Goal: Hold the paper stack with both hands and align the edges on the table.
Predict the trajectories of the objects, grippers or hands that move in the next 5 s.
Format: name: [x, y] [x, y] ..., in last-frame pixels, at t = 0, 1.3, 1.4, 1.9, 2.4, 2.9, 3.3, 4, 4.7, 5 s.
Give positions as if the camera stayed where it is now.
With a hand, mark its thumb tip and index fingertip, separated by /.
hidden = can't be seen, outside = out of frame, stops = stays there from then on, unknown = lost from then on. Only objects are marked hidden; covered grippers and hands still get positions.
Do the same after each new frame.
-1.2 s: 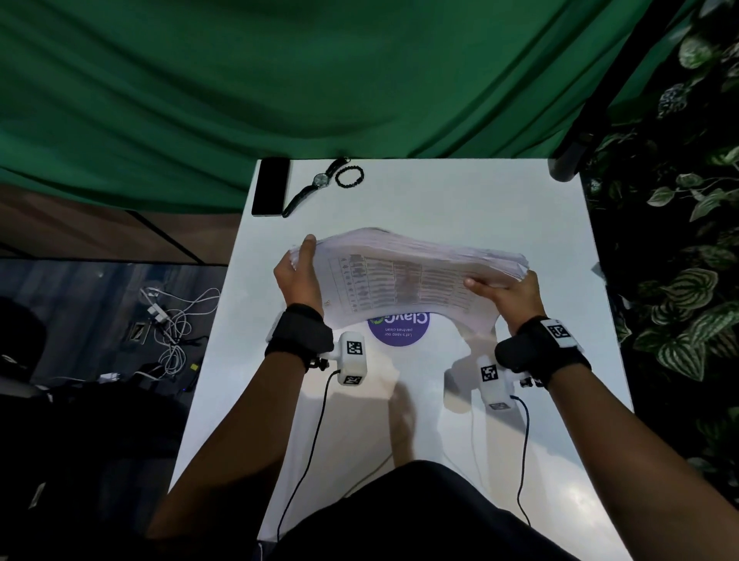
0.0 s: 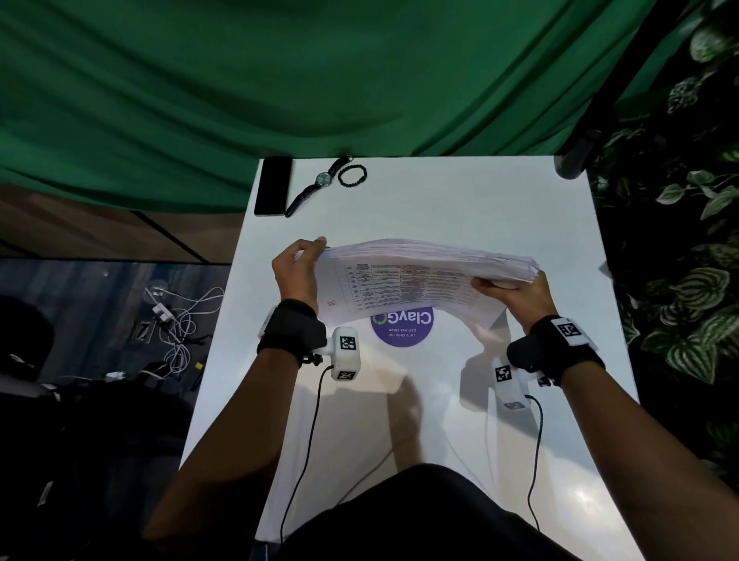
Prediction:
stack of printed paper: [413, 281] [430, 261] [440, 261] [430, 236] [440, 238] [437, 232] [433, 241] [425, 323] [423, 329] [423, 317]
left hand: [326, 239]/[323, 258] [406, 185]/[411, 166] [393, 189]/[375, 117] [405, 221]/[383, 210] [393, 165]/[385, 189] [402, 159]/[385, 195] [410, 260]/[392, 246] [397, 350]/[388, 345] [383, 362]/[363, 361] [374, 309]/[362, 327]
right hand: [472, 284]/[483, 267] [461, 233]/[461, 218] [482, 234]/[483, 214] [464, 248]/[470, 232] [494, 174]/[487, 193] [477, 178]/[481, 178] [450, 255]/[468, 248] [456, 346]/[460, 352] [452, 372]/[460, 371] [460, 331]/[475, 350]

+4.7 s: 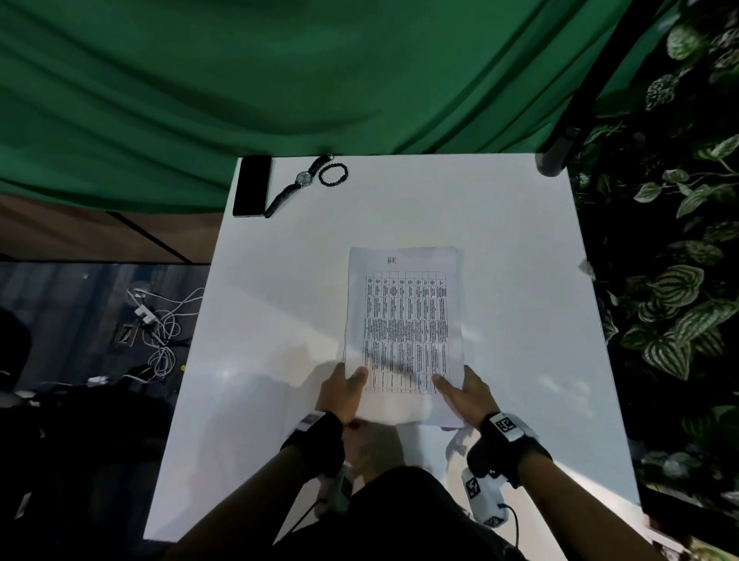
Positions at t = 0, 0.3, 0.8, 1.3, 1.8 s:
stack of printed paper: [405, 331] [405, 319] [404, 322] [426, 242] [441, 201]
left hand: [365, 365]/[345, 364] [355, 311]/[344, 329] [366, 359]/[350, 361] [384, 278]/[369, 284] [398, 254]/[386, 248]
right hand: [435, 373]/[442, 372] [442, 332]/[457, 351] [437, 364]/[450, 370] [472, 277]/[477, 290] [498, 242]/[498, 256]

